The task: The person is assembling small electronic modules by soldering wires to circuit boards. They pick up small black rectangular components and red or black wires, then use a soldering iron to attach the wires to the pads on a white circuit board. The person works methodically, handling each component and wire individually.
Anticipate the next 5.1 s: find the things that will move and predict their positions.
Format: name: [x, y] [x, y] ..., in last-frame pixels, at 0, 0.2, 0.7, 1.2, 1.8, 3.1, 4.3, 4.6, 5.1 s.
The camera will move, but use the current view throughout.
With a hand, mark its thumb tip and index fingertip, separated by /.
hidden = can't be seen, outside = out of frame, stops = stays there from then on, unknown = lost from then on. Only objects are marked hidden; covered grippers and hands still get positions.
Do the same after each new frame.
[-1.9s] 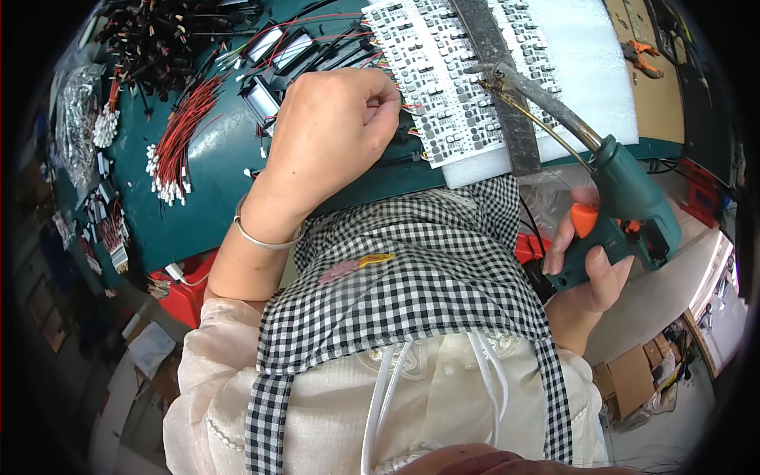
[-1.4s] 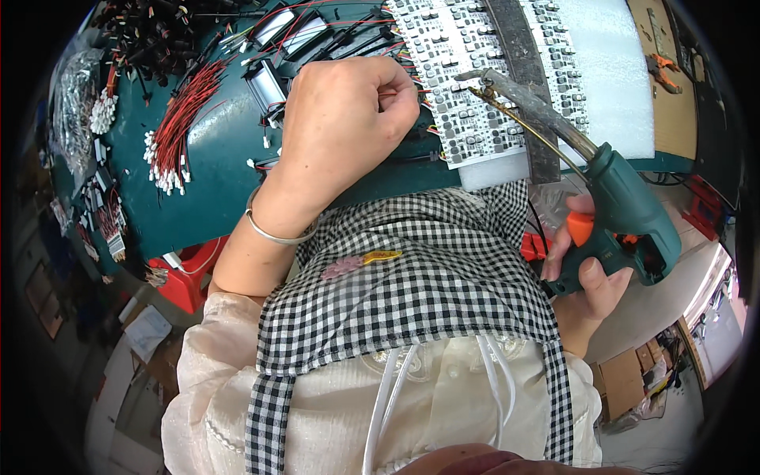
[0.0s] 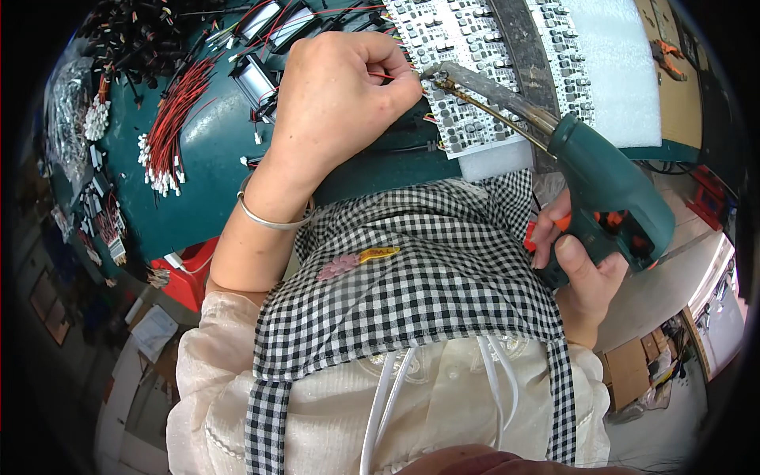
green soldering gun: [594, 176] [593, 175] [640, 184] [613, 191] [604, 184] [641, 188] [653, 200] [658, 198] [649, 195]
small black module with leads: hidden hidden hidden hidden hidden hidden [266, 163] [260, 167] [251, 174]
left hand: [403, 76]/[392, 76] [400, 76]/[391, 77] [402, 75]/[391, 75] [405, 81]/[391, 79] [405, 81]/[393, 80] [404, 82]/[395, 77] [350, 150]/[337, 138] [318, 160]/[307, 151] [330, 170]/[320, 163]
right hand: [564, 239]/[567, 190] [559, 243]/[563, 196] [610, 259]/[598, 185] [575, 256]/[579, 195] [563, 256]/[573, 192] [615, 261]/[602, 178] [608, 279]/[612, 183] [611, 274]/[614, 182] [609, 272]/[610, 178]

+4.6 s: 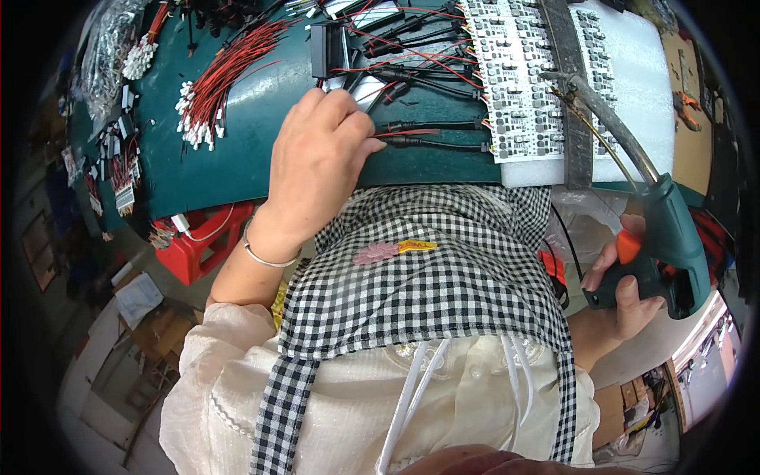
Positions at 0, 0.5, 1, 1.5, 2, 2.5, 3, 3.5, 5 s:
green soldering gun: [667, 222] [661, 219] [655, 234] [633, 234] [632, 230] [622, 223] [616, 222] [661, 229] [625, 227]
small black module with leads: [311, 137] [298, 143] [314, 130] [333, 117] [354, 103] stops
left hand: [370, 143]/[365, 130] [379, 155]/[372, 146] [467, 118]/[460, 115] [471, 108]/[461, 105] [475, 108]/[463, 108] [475, 106]/[465, 108] [475, 106]/[466, 109] [475, 105]/[467, 108] [470, 112]/[471, 109]
right hand: [626, 281]/[631, 208] [623, 281]/[628, 204] [616, 290]/[620, 217] [605, 288]/[601, 226] [603, 282]/[599, 226] [586, 273]/[589, 229] [580, 270]/[587, 231] [626, 286]/[618, 228] [585, 284]/[594, 236]

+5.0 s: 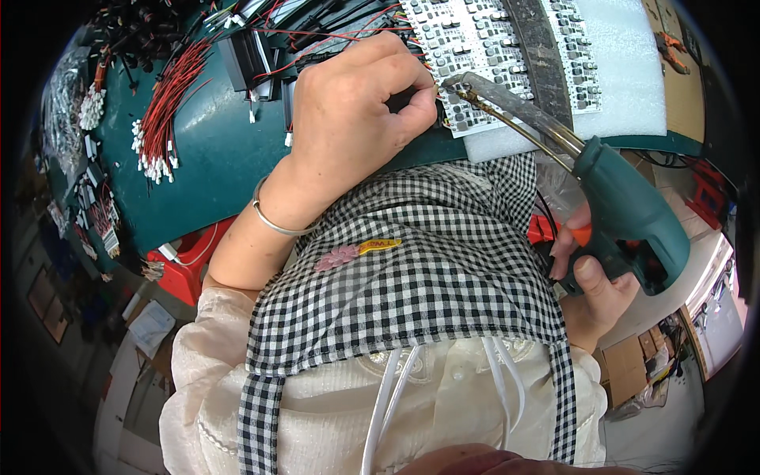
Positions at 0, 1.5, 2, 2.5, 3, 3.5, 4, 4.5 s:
green soldering gun: [620, 194] [672, 174] [671, 175] [673, 179] [673, 183] [667, 158] [687, 159] [620, 94]
small black module with leads: [290, 104] hidden [319, 156] [319, 156] [319, 156] [319, 156] [319, 156] hidden
small black module with leads: [233, 64] [233, 64] [256, 59] [255, 77] [197, 134] hidden hidden hidden
left hand: [417, 87]/[416, 84] [344, 132]/[342, 117] [276, 96]/[251, 55] [292, 91]/[260, 44] [217, 139]/[197, 108] [213, 94]/[209, 99] [360, 100]/[357, 100] [488, 151]/[483, 155]
right hand: [578, 267]/[585, 206] [643, 251]/[631, 170] [636, 249]/[624, 165] [637, 252]/[626, 164] [636, 249]/[627, 167] [635, 228]/[633, 162] [603, 221]/[639, 136] [539, 158]/[572, 96]

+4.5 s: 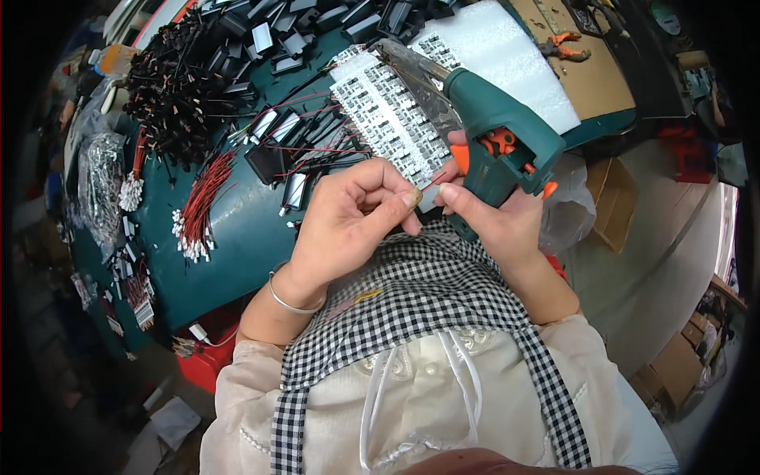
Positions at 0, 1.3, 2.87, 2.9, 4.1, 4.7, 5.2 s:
green soldering gun: [487, 116] [499, 144] [526, 208] [527, 208] [566, 203] [543, 210] [536, 208]
left hand: [410, 195]/[411, 199] [368, 206]/[366, 207] [379, 181]/[378, 182] [379, 182]/[377, 183] [383, 186]/[380, 184] [386, 186]/[380, 191] [387, 185]/[380, 192]
right hand: [447, 187]/[458, 137] [456, 208]/[466, 156] [509, 266]/[515, 233] [508, 267]/[514, 234] [547, 272]/[546, 217] [521, 277]/[526, 225] [516, 276]/[522, 231]

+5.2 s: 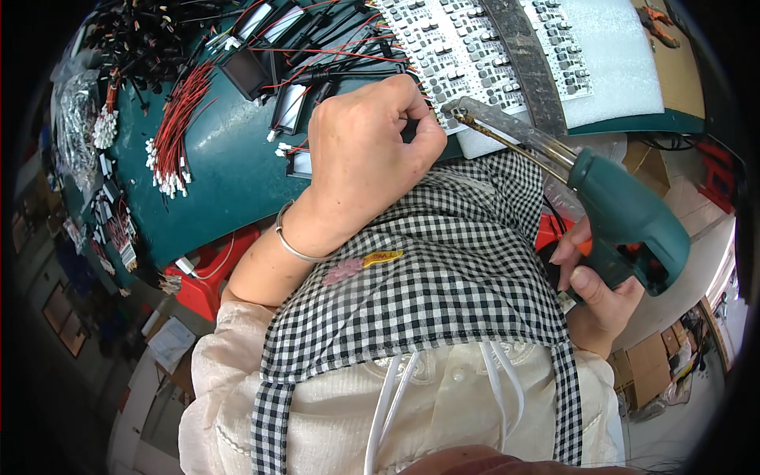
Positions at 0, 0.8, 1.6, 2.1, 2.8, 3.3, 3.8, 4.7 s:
green soldering gun: [613, 199] [691, 174] outside [568, 1] [564, 13] [617, 33] [700, 86] hidden
white circuit board panel with wires: [430, 56] [430, 56] [438, 36] [440, 52] [433, 51] hidden [73, 294] [125, 214]
small black module with leads: [290, 108] [290, 108] [302, 122] [308, 128] [311, 125] hidden hidden hidden
small black module with leads: [299, 164] [299, 164] [299, 164] [325, 176] [324, 176] [232, 310] [139, 260] [185, 252]
small black module with leads: hidden hidden [350, 165] [364, 196] [365, 194] hidden hidden [197, 250]
left hand: [422, 112]/[412, 120] [423, 112]/[413, 120] outside outside outside unknown
right hand: [569, 276]/[585, 218] [659, 254]/[655, 159] [499, 37]/outside [534, 53]/[576, 4] [535, 57]/[579, 7] [564, 45]/[613, 23] [643, 74]/[656, 71] [634, 50]/[647, 62]

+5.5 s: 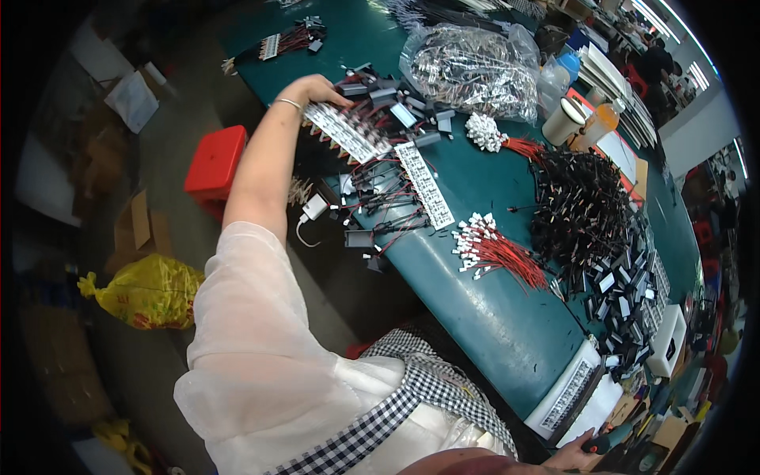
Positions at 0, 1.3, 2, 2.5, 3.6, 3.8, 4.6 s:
green soldering gun: [612, 438] [594, 473] [611, 458] [603, 471] [577, 413] [574, 403] [560, 406]
white circuit board panel with wires: [424, 184] [424, 184] [415, 183] [400, 200] [471, 197] stops
small black module with leads: [359, 239] [359, 239] [367, 264] hidden hidden hidden hidden
stack of wired circuit boards: [360, 122] [296, 74] [302, 80] stops
white circuit board panel: [566, 397] [566, 397] [566, 397] [566, 397] [568, 389] [566, 381] [561, 384]
left hand: [348, 107]/[336, 103] [318, 91]/[322, 72] [397, 215]/[395, 155] [346, 199]/[360, 182] [531, 429]/[565, 404] [532, 416]/[563, 393] [523, 406]/[549, 393]
right hand: [593, 432]/[594, 438] [593, 452]/[597, 459] [588, 446]/[599, 448] [586, 455]/[599, 458] [553, 419]/[583, 417] [554, 414]/[582, 412] [545, 413]/[572, 409]

